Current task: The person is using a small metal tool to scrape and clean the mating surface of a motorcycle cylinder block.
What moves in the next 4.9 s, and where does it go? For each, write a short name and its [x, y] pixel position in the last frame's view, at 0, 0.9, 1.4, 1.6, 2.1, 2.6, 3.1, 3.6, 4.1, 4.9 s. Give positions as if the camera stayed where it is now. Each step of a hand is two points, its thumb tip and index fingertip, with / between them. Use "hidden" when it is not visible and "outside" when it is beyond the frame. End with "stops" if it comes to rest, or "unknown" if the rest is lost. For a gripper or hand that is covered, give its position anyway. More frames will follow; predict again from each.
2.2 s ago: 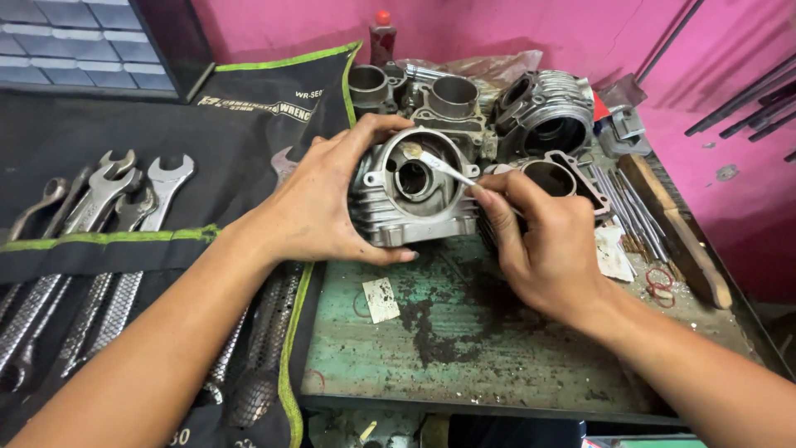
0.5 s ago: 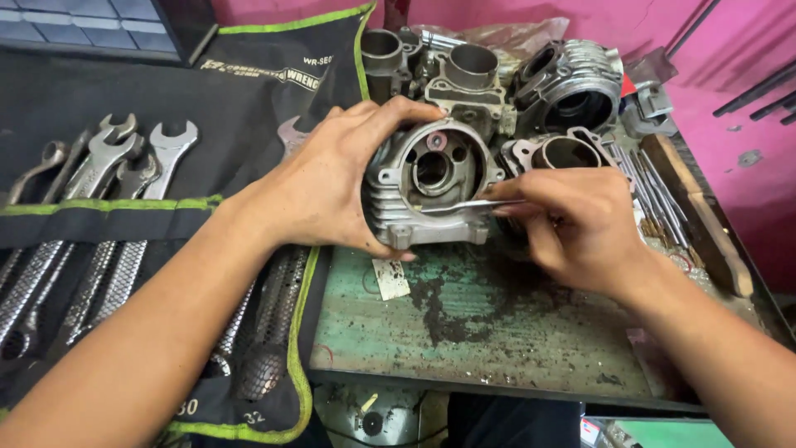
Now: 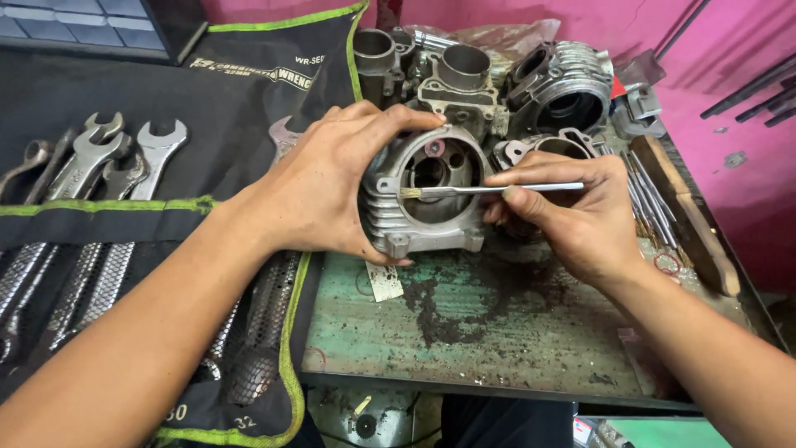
silver motorcycle cylinder head: [427, 190] [431, 198] [434, 205] [429, 207] [421, 203] [417, 200] [397, 173] stops
small thin silver-handled brush: [494, 189] [515, 200] [522, 198] [511, 217] [493, 218] [488, 214] [471, 188] [464, 217] [455, 236] [462, 238]
left hand: [414, 268]/[437, 129] [409, 274]/[444, 132] [428, 268]/[464, 142] [409, 306]/[458, 151] [420, 279]/[453, 137] [406, 256]/[426, 139] [378, 236]/[402, 116] [386, 268]/[407, 123] [381, 260]/[405, 122] [389, 266]/[414, 123]
right hand: [499, 193]/[488, 180] [512, 204]/[494, 224] [506, 190]/[496, 226] [497, 219]/[477, 239] [486, 205]/[471, 235] [484, 203]/[473, 228] [461, 182]/[451, 197] [466, 214]/[450, 220] [439, 242]/[440, 234] [455, 239]/[449, 236]

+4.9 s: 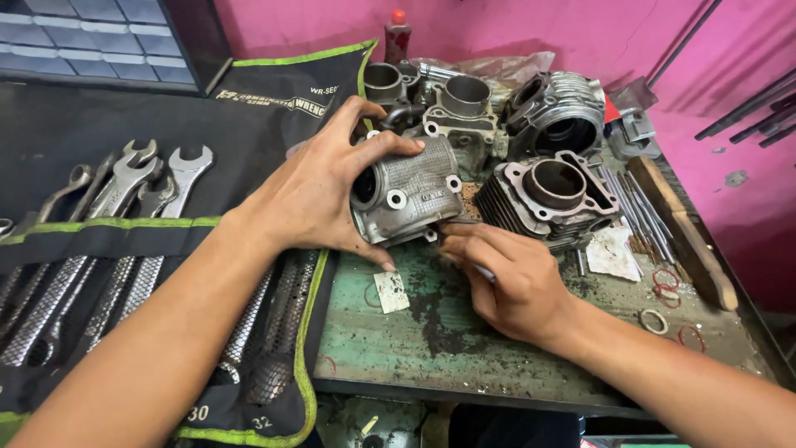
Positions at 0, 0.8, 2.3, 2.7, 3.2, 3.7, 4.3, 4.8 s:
small thin silver-handled brush: [463, 253] [480, 254] [515, 211] [505, 207] [519, 180] [547, 183] [548, 176] [540, 191]
left hand: [395, 279]/[418, 148] [407, 223]/[404, 134] [410, 213]/[408, 140] [408, 233]/[405, 146] [407, 263]/[430, 129] [406, 266]/[436, 136] [408, 255]/[427, 126] [400, 254]/[422, 123]
right hand: [456, 253]/[451, 250] [481, 249]/[463, 256] [521, 206]/[499, 212] [527, 210]/[482, 211] [540, 201]/[498, 190] [570, 182]/[542, 190] [564, 168]/[545, 182] [544, 187]/[519, 201]

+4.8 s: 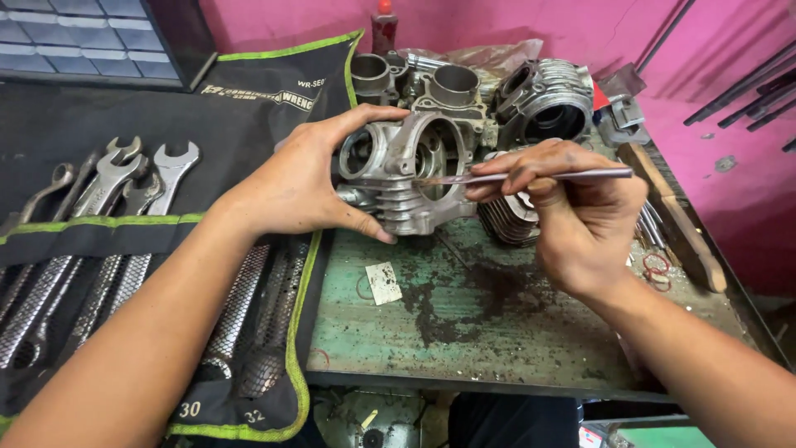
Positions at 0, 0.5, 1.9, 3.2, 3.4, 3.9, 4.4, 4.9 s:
silver motorcycle cylinder head: [405, 172] [401, 162] [379, 141] [378, 156] [376, 157] [392, 164] [390, 200] [387, 196]
small thin silver-handled brush: [525, 177] [509, 206] [482, 219] [486, 241] [502, 223] [586, 146] [653, 113] [670, 79]
left hand: [389, 245]/[407, 113] [394, 233]/[400, 106] [388, 181]/[367, 72] [366, 134]/[374, 118] [373, 135]/[378, 110] [391, 164]/[392, 99] [388, 227]/[422, 155] [377, 239]/[418, 162]
right hand: [528, 173]/[505, 187] [513, 215]/[484, 224] [485, 216]/[448, 218] [484, 264]/[462, 248] [500, 241]/[477, 226] [594, 147]/[577, 156] [629, 92]/[648, 121] [657, 58]/[690, 68]

